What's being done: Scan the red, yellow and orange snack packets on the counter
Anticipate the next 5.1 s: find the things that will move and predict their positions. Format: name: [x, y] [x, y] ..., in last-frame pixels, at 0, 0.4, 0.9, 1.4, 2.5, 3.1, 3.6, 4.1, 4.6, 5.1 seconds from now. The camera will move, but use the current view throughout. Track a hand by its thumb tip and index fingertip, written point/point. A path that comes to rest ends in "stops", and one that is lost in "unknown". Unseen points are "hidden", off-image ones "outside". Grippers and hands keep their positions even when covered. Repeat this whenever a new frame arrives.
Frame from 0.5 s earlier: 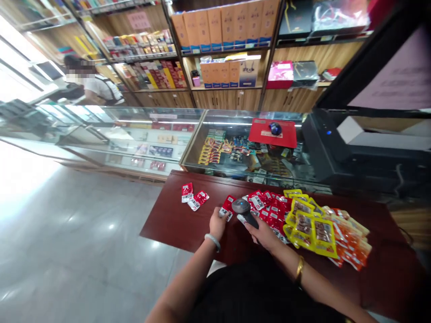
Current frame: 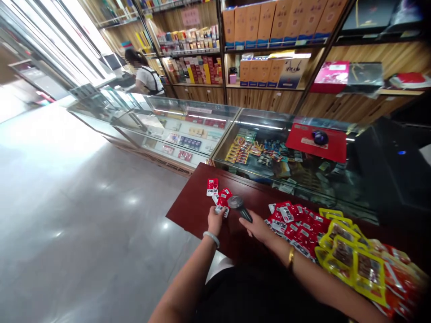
handheld barcode scanner: [238, 205] [248, 204] [295, 231] [294, 229] [233, 211] [297, 228] [279, 222] [238, 220] [246, 214] [309, 231]
red and white snack packet: [222, 205] [228, 194] [228, 194] [228, 194] hidden hidden hidden hidden hidden hidden
red and white snack packet: hidden hidden [275, 228] [274, 225] [209, 204] stops
red and white snack packet: hidden hidden hidden hidden hidden [275, 219] [258, 217] [224, 215] [219, 202] [230, 211]
left hand: [225, 207]/[221, 208] [233, 207]/[229, 203] [277, 223]/[274, 221] [273, 221]/[269, 220] [210, 213]/[208, 214] [276, 223]/[272, 216] [260, 219]/[255, 215] [225, 216]/[219, 216] [221, 208]/[214, 205] [285, 216]/[281, 206]
right hand: [239, 218]/[239, 213] [248, 217]/[247, 210] [296, 245]/[292, 239] [295, 243]/[291, 239] [235, 224]/[235, 214] [296, 242]/[294, 238] [281, 237]/[280, 229] [241, 235]/[240, 225] [247, 228]/[246, 221] [307, 244]/[304, 242]

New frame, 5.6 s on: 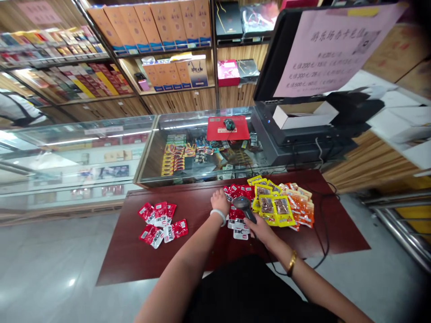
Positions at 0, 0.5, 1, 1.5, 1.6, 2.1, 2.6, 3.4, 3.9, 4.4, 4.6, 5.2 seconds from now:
handheld barcode scanner: [244, 207] [224, 212] [175, 232] [166, 235] [175, 232] [241, 226] [258, 227] [236, 224] [196, 228] [169, 227] [182, 226] [244, 228]
red and white snack packet: [227, 194] [210, 207] [173, 233] [159, 236] [156, 236] [160, 238] stops
red and white snack packet: hidden hidden hidden hidden hidden hidden [242, 223] [219, 226] [190, 231] [160, 223] stops
left hand: [230, 200]/[224, 191] [207, 210]/[207, 214] [168, 242]/[172, 243] unknown
right hand: [244, 217]/[246, 217] [225, 226]/[226, 222] [177, 247]/[180, 238] [170, 250]/[172, 242] [179, 247]/[180, 236] [242, 240]/[242, 235] [259, 240]/[258, 235] [238, 238]/[238, 233] [199, 243]/[201, 232] [169, 243]/[172, 234] [184, 242]/[188, 231] [245, 242]/[245, 237]

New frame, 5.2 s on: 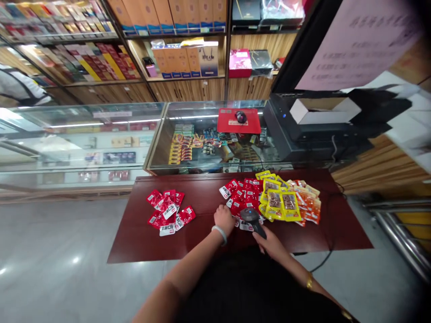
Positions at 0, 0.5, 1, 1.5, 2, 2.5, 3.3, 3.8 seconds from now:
handheld barcode scanner: [252, 219] [250, 216] [211, 221] [172, 226] [200, 217] [246, 209] [230, 206] [187, 218]
red and white snack packet: [235, 213] [231, 215] [200, 224] [164, 229] [184, 218] [183, 218] [183, 218] hidden
red and white snack packet: hidden hidden hidden hidden hidden [233, 201] [218, 209] [178, 223]
left hand: [237, 218]/[228, 211] [232, 219]/[227, 214] [201, 226]/[196, 226] [160, 235]/[158, 234] [189, 223]/[187, 216] [236, 207]/[231, 197] [219, 214]/[219, 215] [182, 226]/[183, 227]
right hand: [253, 232]/[252, 228] [253, 231]/[250, 226] [215, 236]/[215, 225] [175, 240]/[179, 235] [202, 231]/[203, 222] [248, 221]/[247, 219] [232, 218]/[232, 212] [192, 231]/[193, 225]

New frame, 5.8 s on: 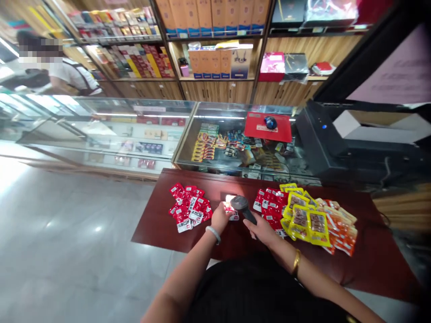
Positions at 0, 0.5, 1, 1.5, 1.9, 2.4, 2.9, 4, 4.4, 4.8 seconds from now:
handheld barcode scanner: [242, 207] [202, 206] [212, 207] [282, 231] [294, 236] [281, 228] [240, 218] [228, 214] [282, 230] [298, 228]
red and white snack packet: [231, 207] [190, 203] [195, 199] hidden hidden hidden hidden hidden hidden hidden
red and white snack packet: hidden hidden hidden [265, 224] [271, 223] [258, 219] [228, 216] [208, 209] hidden hidden
red and white snack packet: hidden hidden hidden hidden hidden hidden hidden hidden [263, 208] [270, 213]
left hand: [233, 212]/[228, 207] [193, 209]/[186, 204] [201, 209]/[201, 202] [267, 226]/[262, 219] [274, 226]/[266, 215] [261, 222]/[257, 220] [230, 218]/[227, 222] [212, 211]/[210, 207] [263, 217]/[260, 209] [271, 218]/[268, 212]
right hand: [244, 220]/[242, 215] [203, 218]/[206, 216] [213, 221]/[214, 215] [282, 244]/[281, 244] [295, 250]/[292, 249] [283, 243]/[280, 240] [243, 233]/[244, 231] [229, 229]/[231, 225] [282, 245]/[281, 246] [299, 240]/[297, 242]

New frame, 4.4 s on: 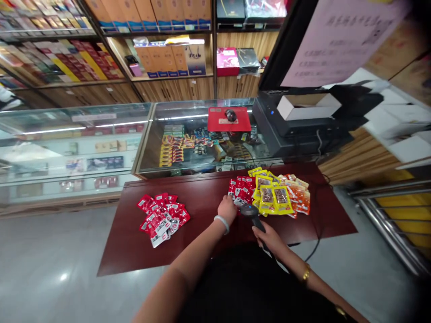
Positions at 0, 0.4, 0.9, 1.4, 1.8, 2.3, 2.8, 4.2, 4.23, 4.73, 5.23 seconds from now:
handheld barcode scanner: [252, 214] [264, 207] [240, 201] [184, 204] [187, 206] [240, 208] [250, 209] [205, 204] [208, 204] [247, 200] [243, 198]
red and white snack packet: [236, 197] [244, 200] [228, 205] [185, 201] [186, 195] [186, 195] [186, 195] hidden hidden hidden hidden
red and white snack packet: hidden hidden hidden hidden hidden [228, 213] [231, 208] [178, 200] stops
left hand: [237, 206]/[233, 200] [244, 205]/[241, 200] [226, 208]/[222, 207] [178, 210]/[173, 210] [175, 211]/[169, 206] [227, 218]/[223, 208] [231, 215]/[227, 208] [193, 208]/[192, 202] [197, 207]/[197, 201] [235, 194]/[232, 191] [225, 194]/[226, 199]
right hand: [252, 226]/[253, 227] [265, 218]/[265, 219] [241, 212]/[244, 215] [186, 216]/[191, 213] [188, 219]/[192, 217] [241, 220]/[243, 221] [251, 221]/[253, 222] [207, 217]/[208, 213] [211, 216]/[211, 212] [249, 210]/[249, 212] [246, 207]/[247, 209]

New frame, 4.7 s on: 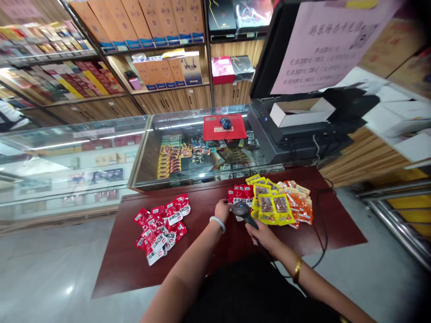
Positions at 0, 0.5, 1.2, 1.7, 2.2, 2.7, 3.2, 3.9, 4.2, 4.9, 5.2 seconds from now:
handheld barcode scanner: [243, 213] [240, 210] [184, 222] [179, 227] [241, 217] [256, 212] [231, 211] [175, 232] [174, 231] [241, 221] [253, 220]
red and white snack packet: [231, 199] [225, 205] [165, 232] [157, 224] hidden hidden hidden hidden hidden hidden hidden
red and white snack packet: hidden hidden hidden [237, 197] [237, 197] [242, 198] [219, 208] [170, 232] [162, 233] hidden hidden
left hand: [233, 204]/[230, 201] [222, 205]/[224, 210] [176, 226]/[177, 236] [172, 230]/[167, 225] unknown
right hand: [245, 224]/[246, 225] [242, 221]/[244, 222] [186, 235]/[188, 230] [182, 242]/[185, 234] [243, 230]/[244, 229] [258, 224]/[258, 226] [233, 223]/[235, 224] [177, 246]/[182, 239] [175, 247]/[181, 238] [244, 234]/[245, 234] [256, 233]/[256, 235]

